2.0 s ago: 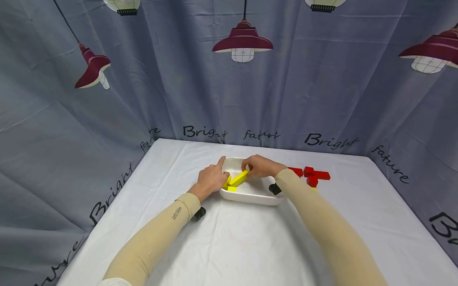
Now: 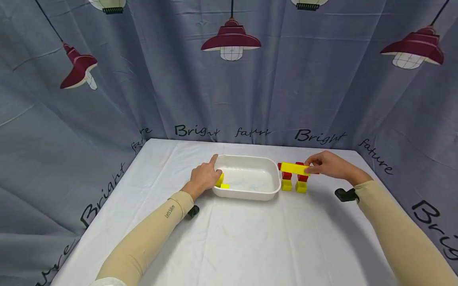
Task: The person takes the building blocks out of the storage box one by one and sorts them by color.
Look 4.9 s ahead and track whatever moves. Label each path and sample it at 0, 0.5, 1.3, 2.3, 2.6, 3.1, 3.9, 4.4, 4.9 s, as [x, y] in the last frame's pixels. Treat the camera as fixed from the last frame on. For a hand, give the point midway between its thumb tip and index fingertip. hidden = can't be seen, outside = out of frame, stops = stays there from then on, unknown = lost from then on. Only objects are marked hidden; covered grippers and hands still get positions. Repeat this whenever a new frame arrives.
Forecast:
long yellow block: [296, 169] [310, 177] [323, 189] stops
right hand: [309, 170] [324, 177] [337, 190] [333, 189] [332, 187] [320, 180] [290, 172] [273, 172] [256, 173]

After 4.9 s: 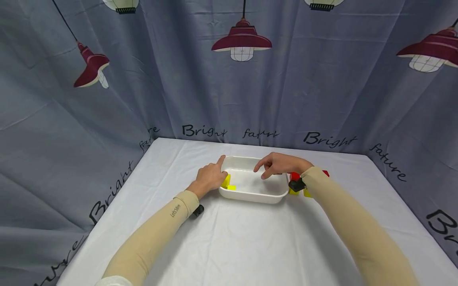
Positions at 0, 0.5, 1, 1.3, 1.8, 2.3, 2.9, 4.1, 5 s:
yellow cube: [232, 188] [232, 188] [232, 188] [232, 188] [232, 187] [236, 185] [236, 184] [255, 178] [286, 184]
right hand: [264, 175] [252, 179] [243, 183] [240, 186] [239, 187] [242, 182] [244, 184] [263, 177] [295, 185]

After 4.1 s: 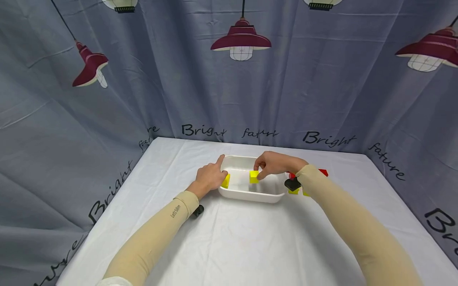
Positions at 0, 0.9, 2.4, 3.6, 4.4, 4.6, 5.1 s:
yellow cube: [254, 177] [285, 183] [296, 200] stops
right hand: [262, 177] [294, 184] [302, 200] [287, 183] [260, 174] [254, 175] [246, 175]

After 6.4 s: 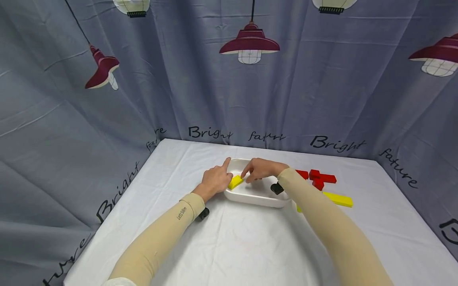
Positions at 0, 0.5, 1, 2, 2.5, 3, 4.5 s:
short yellow rectangular block: [235, 182] [236, 182] [236, 182] [251, 179] [268, 181] [290, 185] [323, 208]
right hand: [249, 181] [246, 179] [247, 181] [263, 180] [281, 182] [304, 188] [336, 211]

